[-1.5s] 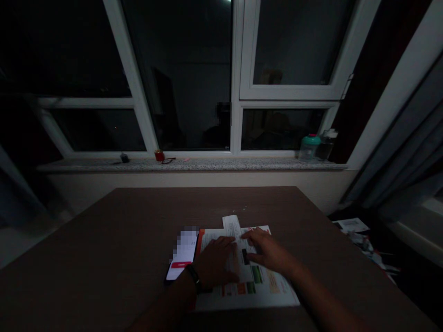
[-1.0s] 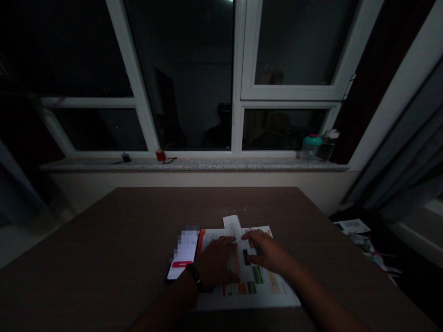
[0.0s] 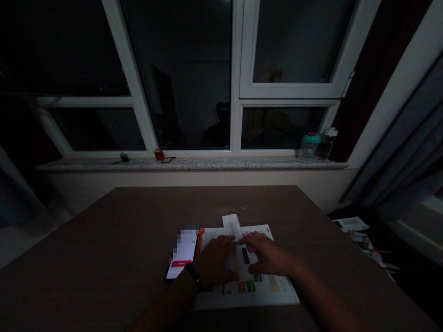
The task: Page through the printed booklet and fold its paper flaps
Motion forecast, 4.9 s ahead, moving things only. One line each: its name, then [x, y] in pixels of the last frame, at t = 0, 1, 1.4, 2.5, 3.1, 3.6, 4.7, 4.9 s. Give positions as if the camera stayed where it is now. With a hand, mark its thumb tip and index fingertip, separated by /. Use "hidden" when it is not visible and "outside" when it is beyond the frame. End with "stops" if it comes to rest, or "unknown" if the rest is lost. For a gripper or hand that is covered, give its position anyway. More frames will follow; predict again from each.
right hand: [254, 274]/[241, 246] [248, 275]/[236, 243] [248, 264]/[237, 240] [255, 279]/[241, 252] [251, 261]/[243, 251] [251, 269]/[243, 257] [250, 260]/[244, 251] [250, 275]/[242, 258]

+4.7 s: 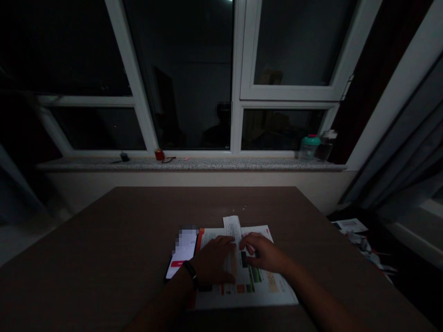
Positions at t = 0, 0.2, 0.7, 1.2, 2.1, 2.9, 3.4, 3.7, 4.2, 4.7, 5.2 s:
folded printed sheet with red edge: [223, 256] [223, 257] [223, 258] [223, 260] [220, 266] [220, 267] [220, 266] [220, 267] [213, 267] stops
left hand: [234, 286]/[238, 248] [234, 286]/[238, 248] [236, 286]/[239, 248] [233, 288]/[239, 250] [236, 272]/[235, 261] [236, 271]/[235, 260] [237, 273]/[240, 257] [236, 272]/[240, 257] [235, 269]/[237, 263] [234, 269]/[235, 265] [234, 269]/[235, 266]
right hand: [249, 261]/[243, 252] [249, 275]/[241, 259] [247, 272]/[243, 255] [247, 271]/[245, 255] [247, 256]/[244, 254] [249, 249]/[246, 246] [246, 261]/[242, 255] [249, 248]/[245, 247] [248, 250]/[246, 247] [248, 254]/[244, 250] [249, 248]/[246, 246]

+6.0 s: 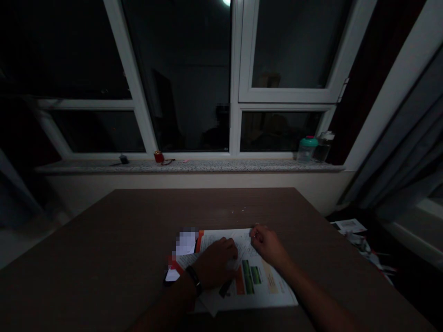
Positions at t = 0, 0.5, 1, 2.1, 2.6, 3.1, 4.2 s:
folded printed sheet with red edge: [211, 268] [217, 260] [220, 254] [222, 252] stops
small pink tool: [254, 237] [255, 240] [253, 247] [257, 242] [256, 242] [258, 241] [255, 244]
left hand: [238, 275]/[237, 261] [234, 273]/[247, 261] [229, 267]/[242, 258] [228, 248]/[233, 251] [229, 247]/[233, 250] [230, 250]/[235, 249] [237, 264]/[242, 243]
right hand: [256, 239]/[252, 238] [251, 245]/[246, 240] [250, 266]/[245, 249] [248, 248]/[249, 247] [247, 244]/[249, 248] [249, 242]/[252, 249] [248, 251]/[245, 247]

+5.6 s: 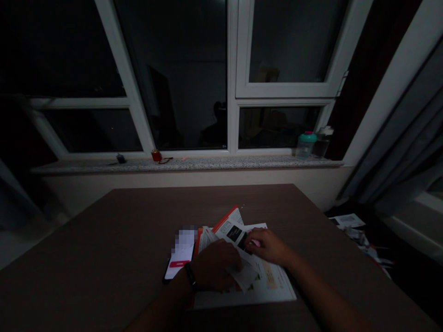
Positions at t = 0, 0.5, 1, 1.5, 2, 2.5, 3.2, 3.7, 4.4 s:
folded printed sheet with red edge: [230, 247] [227, 248] [226, 247] [222, 251] [221, 258] [226, 265] [228, 265] [238, 263] [239, 262]
small pink tool: [255, 243] [246, 236] [250, 226] [251, 227] [252, 228] [246, 241] [247, 237] [261, 227] [263, 228]
left hand: [233, 281]/[240, 274] [229, 253]/[242, 236] [226, 253]/[231, 235] [224, 253]/[229, 238] [228, 248]/[229, 244] [221, 244]/[227, 233] [229, 244]/[231, 225] [241, 272]/[248, 250] [241, 287]/[246, 254]
right hand: [247, 247]/[246, 249] [247, 239]/[246, 250] [250, 244]/[245, 241] [246, 254]/[242, 255] [249, 256]/[242, 241] [241, 249]/[236, 237] [240, 242]/[237, 234] [256, 234]/[252, 226] [261, 235]/[257, 227]

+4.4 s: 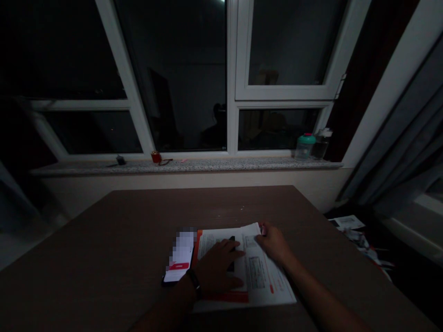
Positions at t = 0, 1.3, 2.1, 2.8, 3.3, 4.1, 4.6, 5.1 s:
folded printed sheet with red edge: [239, 265] [227, 263] [217, 262] [220, 257] [215, 263] [220, 258] stops
small pink tool: [263, 230] [251, 245] [254, 240] [252, 229] [255, 221] [249, 237] [242, 243] [242, 262]
left hand: [241, 290]/[246, 256] [239, 270]/[240, 246] [233, 268]/[240, 249] [233, 264]/[240, 249] [234, 268]/[234, 244] [235, 271]/[239, 246] [234, 268]/[238, 246] [232, 266]/[236, 245]
right hand: [261, 237]/[256, 229] [247, 250]/[239, 246] [248, 245]/[243, 241] [246, 257]/[238, 238] [252, 232]/[245, 226] [248, 242]/[245, 237] [242, 246]/[242, 244] [244, 270]/[246, 265]

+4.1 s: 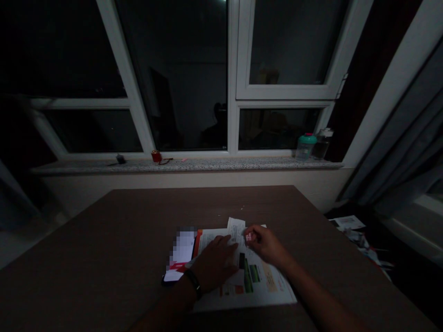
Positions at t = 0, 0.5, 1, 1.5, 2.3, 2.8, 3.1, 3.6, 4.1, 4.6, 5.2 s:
small pink tool: [250, 237] [243, 243] [242, 262] [242, 259] [243, 251] [243, 256] [244, 251] [243, 258] [243, 256] stops
left hand: [236, 271]/[240, 246] [234, 268]/[239, 246] [233, 266]/[237, 245] [227, 268]/[234, 245] [233, 272]/[235, 248] [233, 270]/[239, 248] [232, 273]/[240, 249] [237, 272]/[240, 251] [237, 273]/[240, 251] [237, 272]/[239, 250] [240, 280]/[241, 256]
right hand: [248, 242]/[245, 237] [243, 247]/[243, 244] [245, 271]/[246, 265] [245, 270]/[249, 265] [246, 257]/[246, 256] [247, 263]/[249, 262] [246, 256]/[250, 255] [245, 263]/[247, 262] [248, 261]/[245, 263] [247, 258]/[248, 261] [250, 258]/[247, 259]

